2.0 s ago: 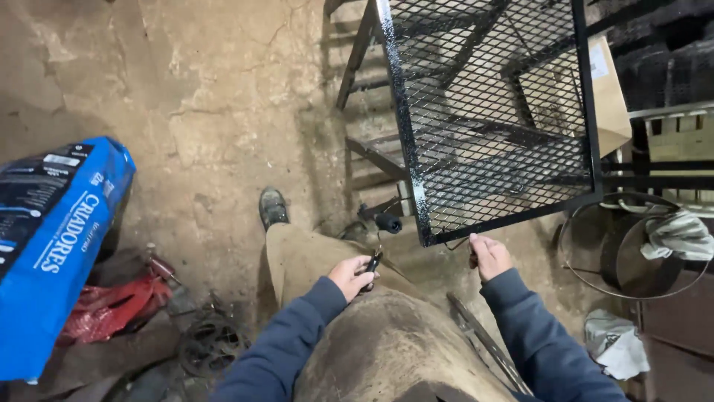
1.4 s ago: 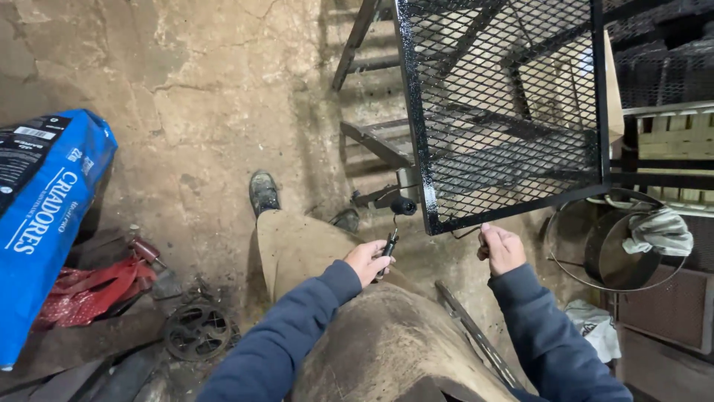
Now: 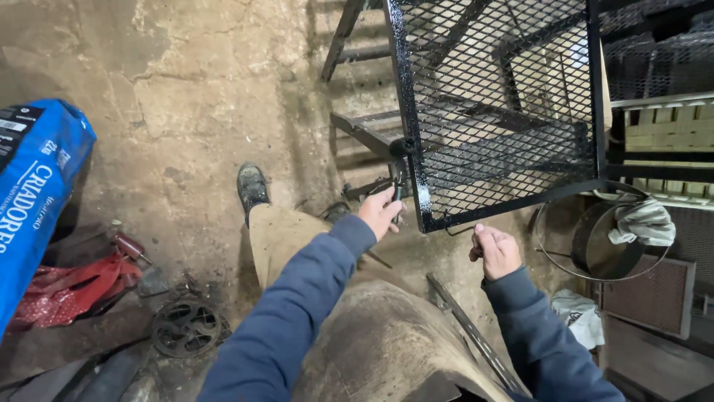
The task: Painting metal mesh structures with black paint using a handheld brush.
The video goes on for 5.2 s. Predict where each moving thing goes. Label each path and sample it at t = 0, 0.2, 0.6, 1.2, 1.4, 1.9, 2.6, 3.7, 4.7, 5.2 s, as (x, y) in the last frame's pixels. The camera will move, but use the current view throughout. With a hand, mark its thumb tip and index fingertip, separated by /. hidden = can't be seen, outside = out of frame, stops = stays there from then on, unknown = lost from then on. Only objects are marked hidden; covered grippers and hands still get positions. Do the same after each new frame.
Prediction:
small black paint roller: (398, 173) (404, 221) (405, 238) (406, 243) (400, 254) (391, 127) (389, 152) (371, 67) outside outside
bent wire hook: (463, 230) (463, 231) (465, 231) (465, 232) (464, 230) (466, 232) (456, 228) (496, 249) outside outside
black framed metal mesh panel: (500, 98) (499, 98) (500, 102) (501, 104) (500, 103) (500, 99) (493, 89) outside outside outside
left hand: (399, 212)/(407, 206) (398, 243)/(407, 229) (396, 261)/(405, 242) (396, 276)/(401, 271) (383, 281)/(390, 274) (389, 164)/(397, 148) (380, 176)/(390, 166) (362, 82)/(372, 69) outside outside
right hand: (480, 228)/(476, 247) (480, 229)/(476, 247) (484, 229)/(479, 247) (484, 228)/(480, 248) (485, 227)/(480, 247) (485, 231)/(481, 249) (474, 229)/(469, 248) (515, 252)/(504, 265) outside outside

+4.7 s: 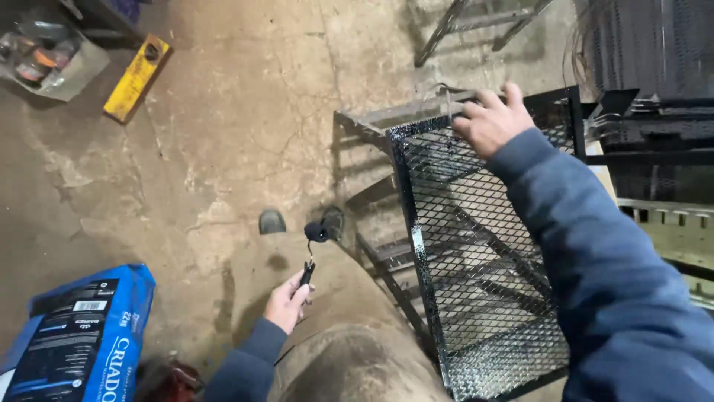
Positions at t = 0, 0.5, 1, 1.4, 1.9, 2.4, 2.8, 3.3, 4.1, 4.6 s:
small black paint roller: (311, 256) (330, 237) (373, 211) (384, 175) (379, 191) (385, 218) (388, 253) (390, 265) (339, 146) (304, 198)
bent wire hook: (455, 95) (432, 119) (433, 116) (437, 114) (430, 118) (431, 121) (429, 123) (433, 121) (426, 124) (436, 123)
left hand: (305, 287)/(307, 269) (322, 267)/(326, 250) (366, 244)/(370, 227) (377, 207)/(381, 189) (375, 215)/(379, 198) (378, 244)/(381, 226) (378, 274)/(384, 257) (375, 287)/(384, 274) (340, 181)/(341, 164) (304, 227)/(306, 210)
right hand: (468, 128)/(461, 125) (443, 131)/(451, 123) (443, 130)/(466, 116) (447, 131)/(476, 117) (439, 139)/(465, 123) (441, 143)/(467, 127) (441, 144)/(465, 126) (445, 144)/(466, 126) (440, 145)/(465, 127) (450, 142)/(478, 130)

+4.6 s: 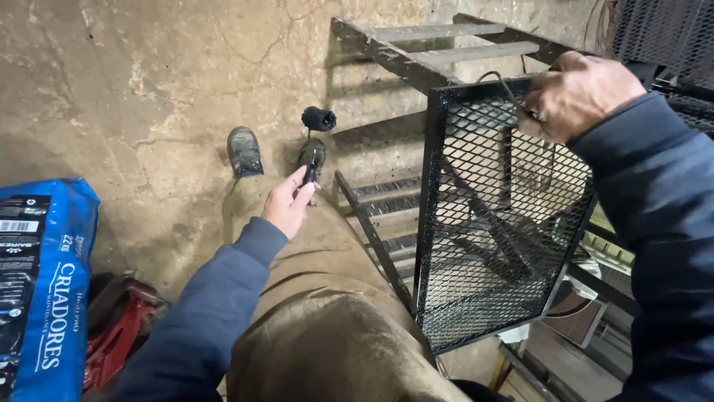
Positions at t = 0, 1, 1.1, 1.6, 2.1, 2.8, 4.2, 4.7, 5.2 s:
small black paint roller: (312, 150) (332, 155) (335, 153) (336, 168) (226, 144) (295, 207) outside outside hidden
bent wire hook: (508, 89) (520, 68) (523, 63) (486, 170) (445, 286) (285, 378) (254, 244) outside outside
black framed metal mesh panel: (508, 212) (505, 215) (501, 215) (474, 209) (495, 227) (495, 227) (495, 227) hidden hidden
left hand: (311, 188)/(312, 164) (326, 193)/(329, 171) (328, 192)/(329, 171) (325, 204)/(326, 182) (232, 175)/(231, 156) (276, 222)/(279, 216) (3, 224)/outside outside unknown
right hand: (520, 121)/(558, 111) (529, 79)/(550, 71) (530, 68)/(549, 61) (532, 66)/(539, 61) (448, 299)/(461, 308) (285, 383)/(281, 389) (247, 250)/(262, 238) outside outside

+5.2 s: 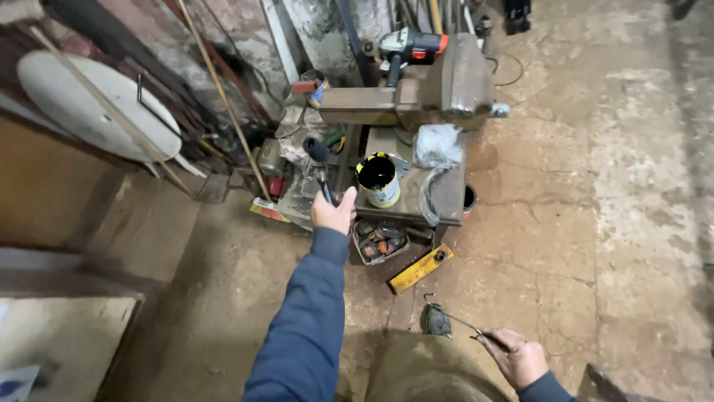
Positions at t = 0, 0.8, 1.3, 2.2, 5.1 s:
small black paint roller: (321, 173) (331, 151) (302, 163) (161, 312) outside
bent wire hook: (455, 319) (451, 265) (438, 252) (399, 238) hidden
open yellow can of black paint: (378, 180) (379, 184) (349, 200) (224, 325) outside
left hand: (351, 191)/(343, 195) (356, 181)/(345, 180) (327, 199)/(310, 198) (193, 329)/(178, 333) outside
right hand: (483, 340)/(485, 333) (479, 286)/(480, 279) (464, 274)/(463, 270) (411, 226)/(428, 205) outside

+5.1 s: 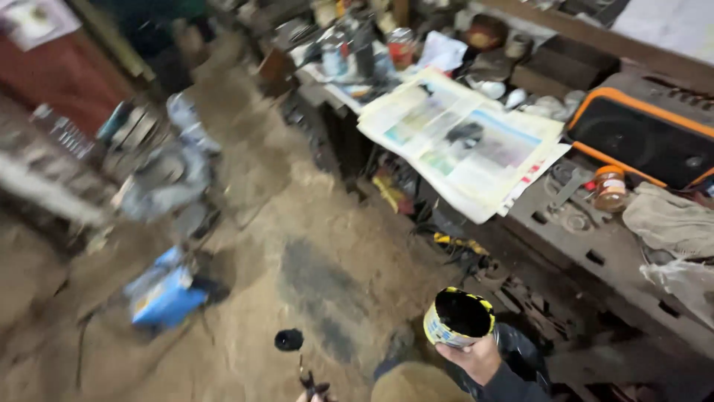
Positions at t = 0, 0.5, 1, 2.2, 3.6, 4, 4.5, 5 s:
small black paint roller: (300, 364) (350, 191) (424, 112) (426, 106) stops
open yellow can of black paint: (459, 319) (452, 198) (451, 137) (442, 119) (450, 124) (458, 131) (443, 178) (418, 190)
dark paint-covered stirring stick: hidden (458, 220) (458, 220) (404, 191) hidden hidden hidden hidden
left hand: (325, 384)/(337, 387) (350, 208)/(347, 203) (411, 115)/(408, 114) (440, 78)/(445, 75) (456, 77)/(463, 75) (455, 82)/(459, 81) (435, 98)/(439, 98) (400, 112)/(405, 112)
right hand: (441, 347)/(443, 322) (431, 215)/(442, 200) (430, 140)/(455, 126) (430, 124)/(463, 112) (440, 129)/(472, 116) (439, 137)/(472, 119) (452, 175)/(461, 170) (425, 196)/(436, 196)

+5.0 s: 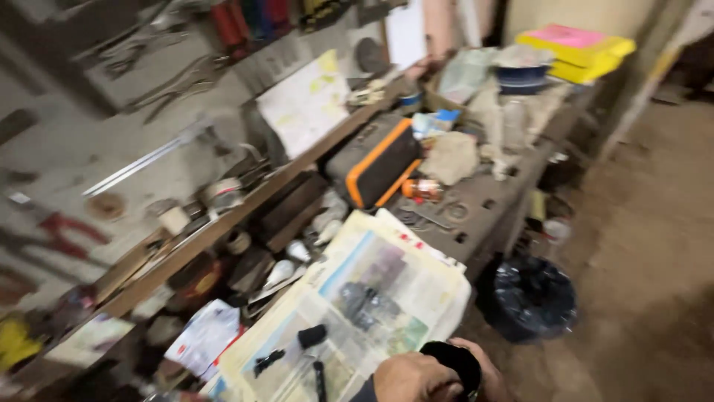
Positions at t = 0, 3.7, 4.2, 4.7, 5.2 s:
open yellow can of black paint: (451, 369) outside outside outside outside
right hand: (464, 358)/(454, 343) outside outside outside outside

